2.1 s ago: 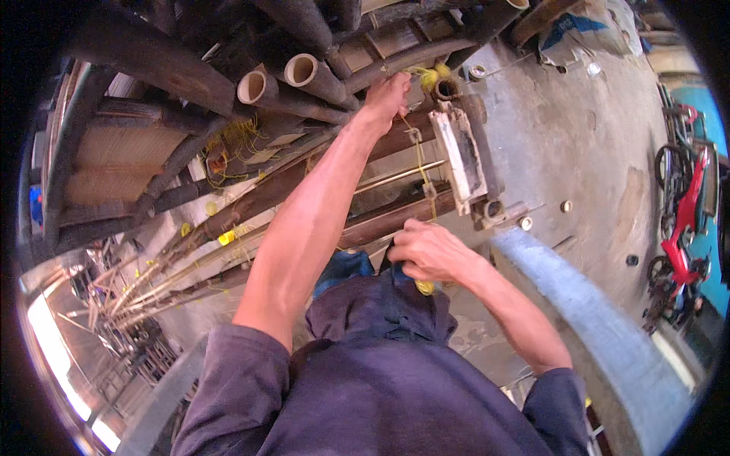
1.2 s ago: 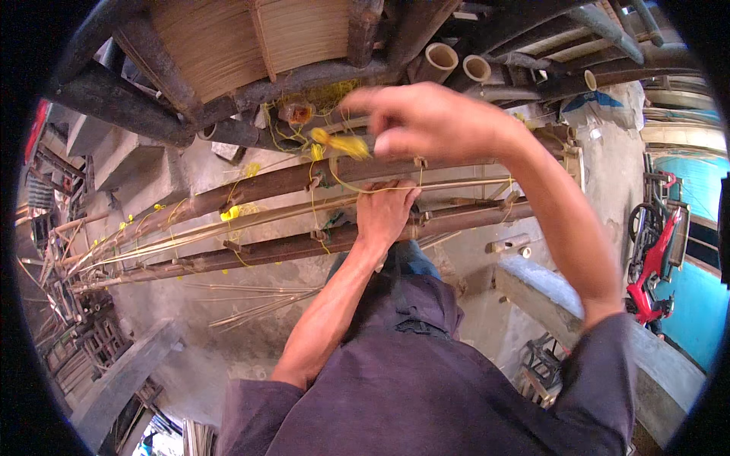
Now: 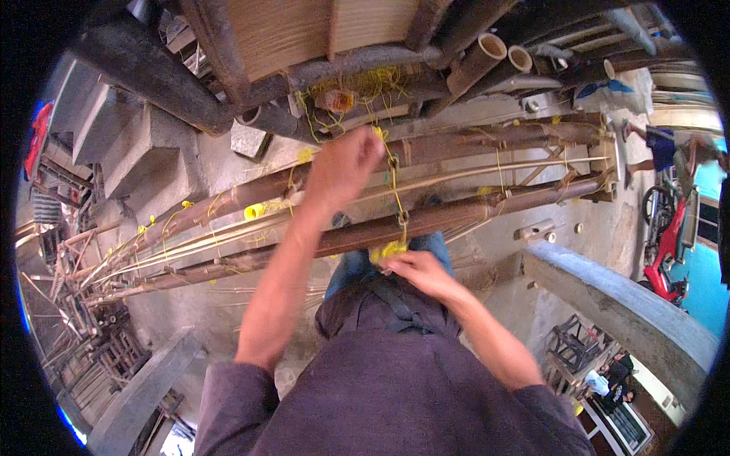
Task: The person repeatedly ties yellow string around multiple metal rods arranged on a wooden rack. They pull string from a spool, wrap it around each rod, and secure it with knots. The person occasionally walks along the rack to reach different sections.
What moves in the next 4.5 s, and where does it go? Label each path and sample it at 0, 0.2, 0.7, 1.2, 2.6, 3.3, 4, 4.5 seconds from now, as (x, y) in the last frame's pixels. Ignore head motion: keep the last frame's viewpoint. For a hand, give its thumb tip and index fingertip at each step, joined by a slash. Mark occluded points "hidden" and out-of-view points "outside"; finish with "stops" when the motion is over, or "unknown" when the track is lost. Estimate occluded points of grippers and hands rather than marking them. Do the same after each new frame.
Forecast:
yellow string bundle: (389, 252) (375, 264) (340, 120) (371, 108) hidden (263, 171) (263, 171) hidden
yellow string bundle: (379, 135) (379, 135) (321, 302) (410, 273) (383, 259) (383, 259) (383, 259) hidden
yellow string bundle: hidden hidden hidden hidden (291, 309) (139, 267) (229, 171) hidden
left hand: (384, 146)/(374, 144) (375, 185)/(368, 173) (330, 225)/(329, 223) (366, 133)/(361, 145) (292, 158)/(288, 170) (225, 252)/(225, 248) (213, 185)/(217, 202) (160, 222)/(167, 214)
right hand: (392, 266)/(386, 256) (360, 232)/(353, 226) (336, 285)/(334, 281) (374, 299)/(348, 288) (295, 304)/(287, 295) (153, 286)/(149, 278) (235, 312)/(230, 303) (206, 304)/(212, 302)

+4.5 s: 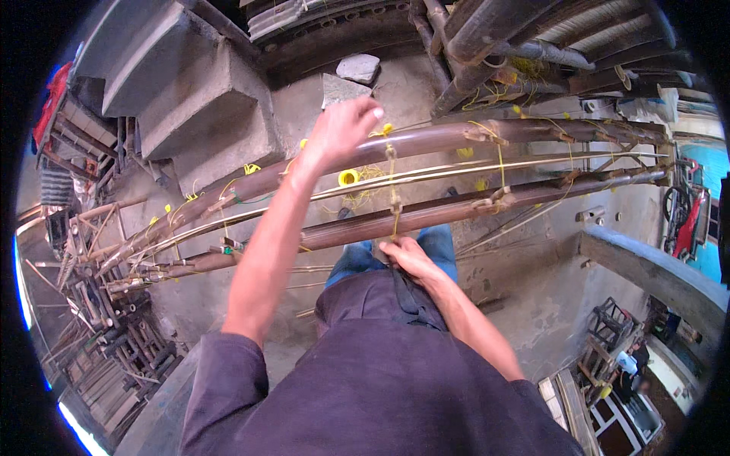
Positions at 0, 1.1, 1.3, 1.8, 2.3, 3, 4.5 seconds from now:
yellow string bundle: (391, 242) (328, 116) (433, 107) (433, 107) (433, 107) (433, 107) hidden
yellow string bundle: (388, 129) (374, 292) hidden hidden hidden hidden hidden
yellow string bundle: hidden hidden hidden (299, 293) (267, 227) (273, 158) (273, 158)
yellow string bundle: hidden (295, 154) (295, 154) (295, 154) (246, 218) hidden hidden
left hand: (379, 113)/(372, 111) (376, 119)/(377, 133) (330, 107)/(334, 110) (286, 205)/(285, 191) (295, 205)/(290, 201) (220, 156)/(237, 164) (175, 163)/(183, 159)
right hand: (381, 249)/(380, 249) (364, 271)/(353, 257) (419, 183)/(416, 168) (277, 265)/(279, 265) (254, 185)/(253, 184) (274, 307)/(268, 276) (215, 311)/(211, 288)

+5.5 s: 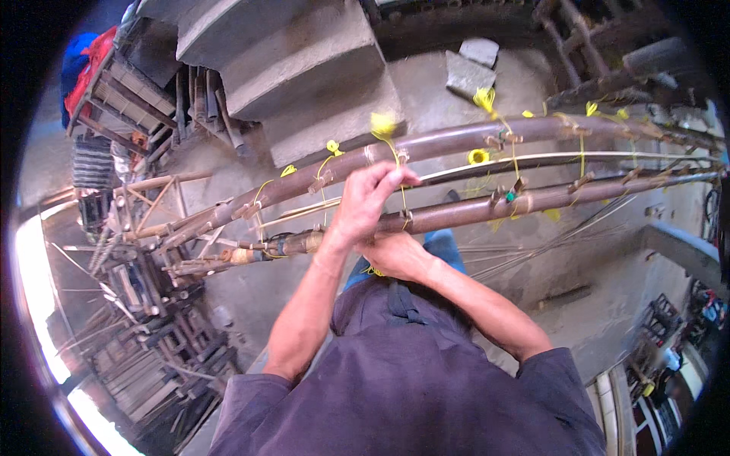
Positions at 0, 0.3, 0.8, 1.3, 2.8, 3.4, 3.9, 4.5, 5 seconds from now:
yellow string bundle: (383, 123) (426, 116) hidden hidden hidden hidden hidden hidden hidden
yellow string bundle: hidden hidden (323, 278) (329, 265) hidden hidden hidden hidden hidden
yellow string bundle: hidden hidden hidden hidden (259, 290) (244, 178) (283, 117) hidden hidden
yellow string bundle: hidden hidden (278, 177) (278, 177) (278, 177) (261, 323) (299, 276) hidden hidden
left hand: (409, 173)/(408, 182) (398, 104)/(394, 118) (327, 205)/(332, 197) (329, 206)/(327, 208) (266, 234)/(270, 224) (267, 232)/(269, 230) (273, 133)/(272, 146) (418, 172)/(421, 159) (515, 215)/(512, 197)
right hand: (376, 257)/(370, 251) (391, 273)/(383, 263) (302, 256)/(308, 252) (295, 198)/(295, 188) (238, 270)/(250, 269) (241, 267)/(254, 271) (262, 293)/(266, 289) (452, 281)/(458, 274) (496, 264)/(495, 267)

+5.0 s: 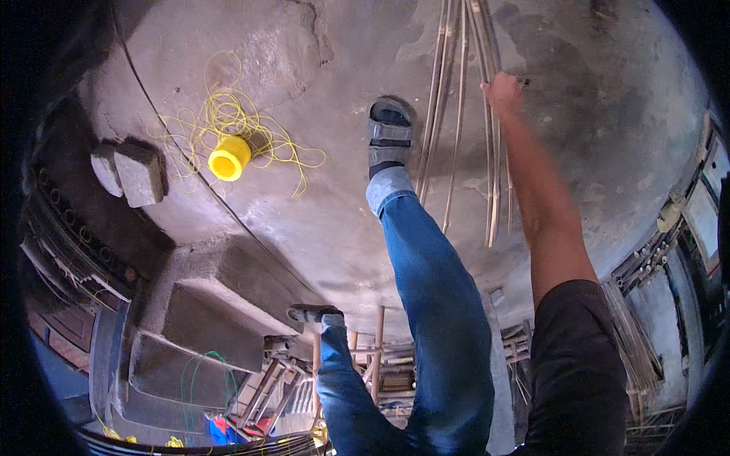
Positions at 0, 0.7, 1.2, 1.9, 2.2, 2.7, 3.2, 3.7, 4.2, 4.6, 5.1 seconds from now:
left hand: (246, 446)/(215, 426) (460, 446)/(458, 429) outside outside unknown

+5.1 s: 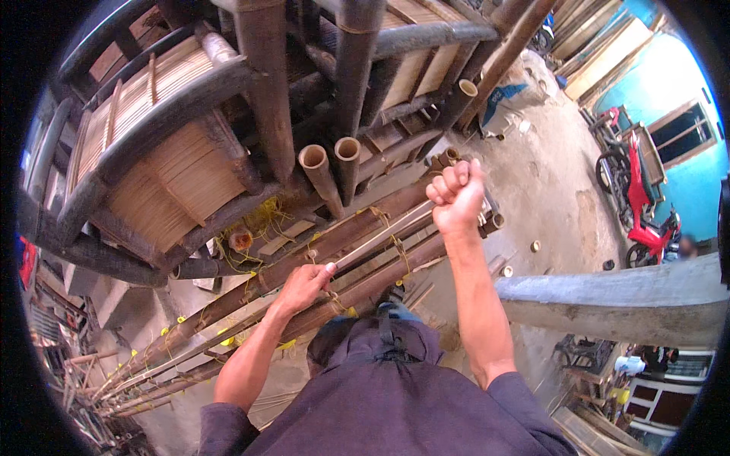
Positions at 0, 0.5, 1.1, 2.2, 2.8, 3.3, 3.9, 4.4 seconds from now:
long thin bamboo strip: (274, 308) (283, 290) (289, 298) (358, 250) (358, 250) (356, 247) (293, 284) (293, 284)
yellow string bundle: hidden hidden hidden hidden hidden (378, 183) (452, 257) hidden
yellow string bundle: hidden (458, 246) (458, 246) (458, 246) (459, 246) (462, 203) (463, 152) hidden
yellow string bundle: (366, 302) (366, 302) (368, 232) (366, 208) (372, 199) stops
left hand: (334, 265)/(325, 288) (352, 253)/(348, 250) (377, 248)/(377, 241) (385, 181)/(375, 187) (337, 185)/(323, 173) (452, 200)/(446, 202) (432, 139)/(431, 152) (311, 187)/(307, 189)
right hand: (477, 159)/(460, 183) (440, 307)/(437, 299) (397, 254)/(392, 248) (439, 299)/(435, 287) (455, 262)/(449, 260) (425, 154)/(421, 148) (456, 270)/(448, 265) (388, 318)/(380, 302)

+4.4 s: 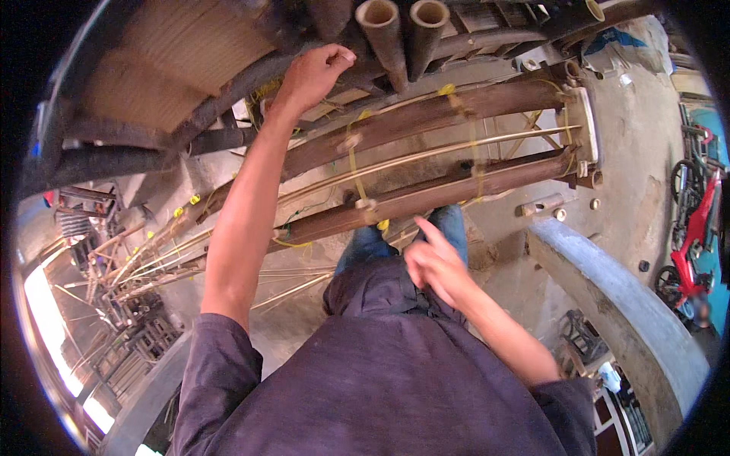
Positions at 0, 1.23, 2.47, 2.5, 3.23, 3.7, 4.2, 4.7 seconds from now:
long thin bamboo strip: (291, 196) (291, 196) (218, 235) (216, 238) (283, 200) (283, 200) (283, 200) (201, 239)
yellow string bundle: (383, 225) (339, 81) (403, 105) (403, 105) (403, 105) (403, 105) hidden hidden
yellow string bundle: (365, 115) (382, 280) hidden hidden hidden hidden hidden hidden
yellow string bundle: hidden hidden (222, 152) (217, 170) (251, 276) (274, 283) (268, 263) hidden
yellow string bundle: hidden hidden hidden hidden (306, 117) (235, 85) hidden hidden
yellow string bundle: hidden hidden (266, 261) (266, 261) (266, 261) (266, 261) (253, 297) (239, 231)
left hand: (359, 57)/(355, 59) (352, 93)/(351, 110) (287, 205)/(286, 196) (286, 207)/(285, 198) (269, 123)/(276, 143) (241, 98)/(247, 108) (212, 219)/(213, 203) (235, 228)/(235, 224)
right hand: (421, 254)/(418, 225) (366, 258)/(357, 251) (242, 155)/(253, 146) (245, 183)/(252, 173) (285, 265)/(285, 260) (292, 284)/(284, 270) (240, 286)/(243, 284) (194, 166)/(208, 169)

